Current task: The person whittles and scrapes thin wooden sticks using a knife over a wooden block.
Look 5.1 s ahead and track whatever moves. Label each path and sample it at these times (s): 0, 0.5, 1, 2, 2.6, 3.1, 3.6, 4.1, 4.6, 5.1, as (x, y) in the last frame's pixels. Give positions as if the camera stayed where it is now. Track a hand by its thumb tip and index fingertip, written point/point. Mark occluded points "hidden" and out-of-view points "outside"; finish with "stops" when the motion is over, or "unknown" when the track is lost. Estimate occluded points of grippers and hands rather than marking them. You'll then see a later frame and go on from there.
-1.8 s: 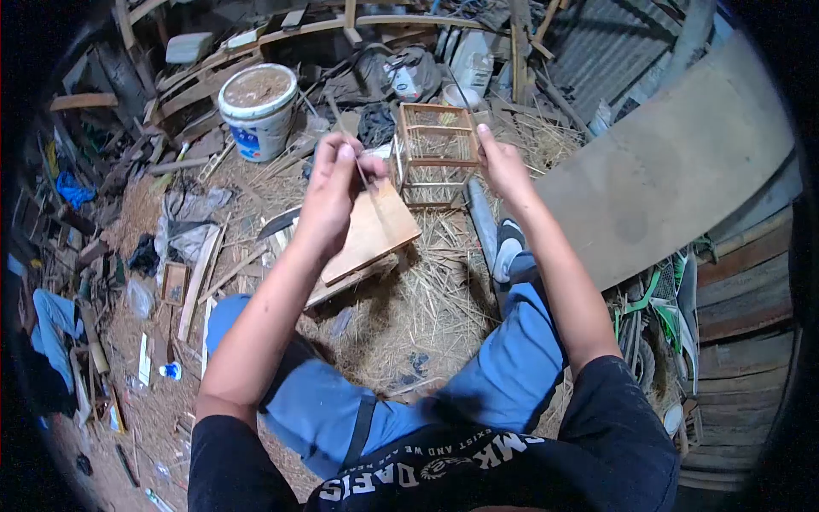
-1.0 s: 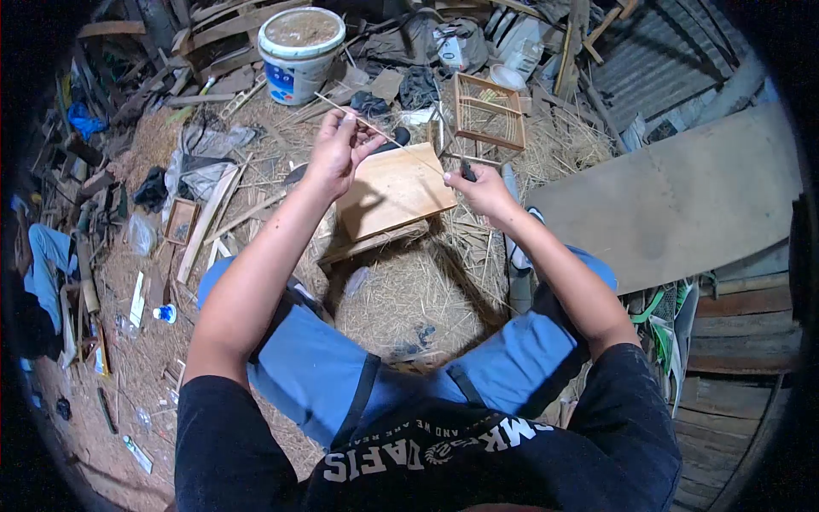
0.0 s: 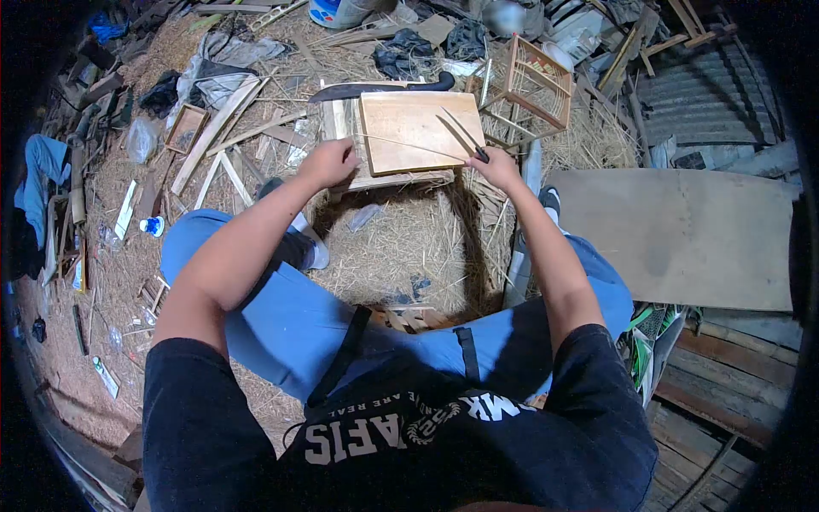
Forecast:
small black-handled knife: (466, 134) (459, 137) (470, 124) (400, 155) (410, 146) (379, 158) (389, 154) (406, 148) (448, 145) (475, 150)
left hand: (357, 160)/(349, 156) (361, 142)/(360, 127) (370, 156)/(365, 155) (372, 162)/(367, 174) stops
right hand: (468, 162)/(478, 159) (467, 162)/(476, 162) (472, 151)/(481, 150) (410, 177)/(412, 191) (419, 167)/(419, 184) (392, 176)/(401, 193) (398, 169)/(405, 186) (414, 165)/(420, 186) (452, 162)/(452, 182) (473, 161)/(479, 177)

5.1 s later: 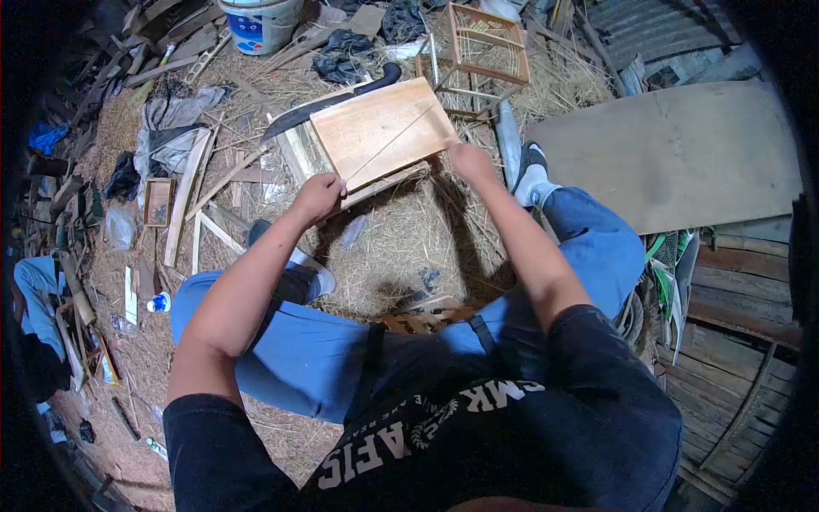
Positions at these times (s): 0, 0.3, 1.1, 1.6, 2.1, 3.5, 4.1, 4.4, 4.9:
small black-handled knife: (442, 134) (444, 133) (342, 178) (360, 169) (416, 139) (348, 184) (454, 130) (351, 182) (462, 127)
right hand: (443, 147)/(455, 159) (457, 145)/(465, 159) (361, 194)/(376, 207) (374, 186)/(388, 199) (433, 149)/(438, 168) (366, 196)/(379, 210) (466, 139)/(469, 156) (368, 191)/(382, 208) (470, 134)/(478, 151)

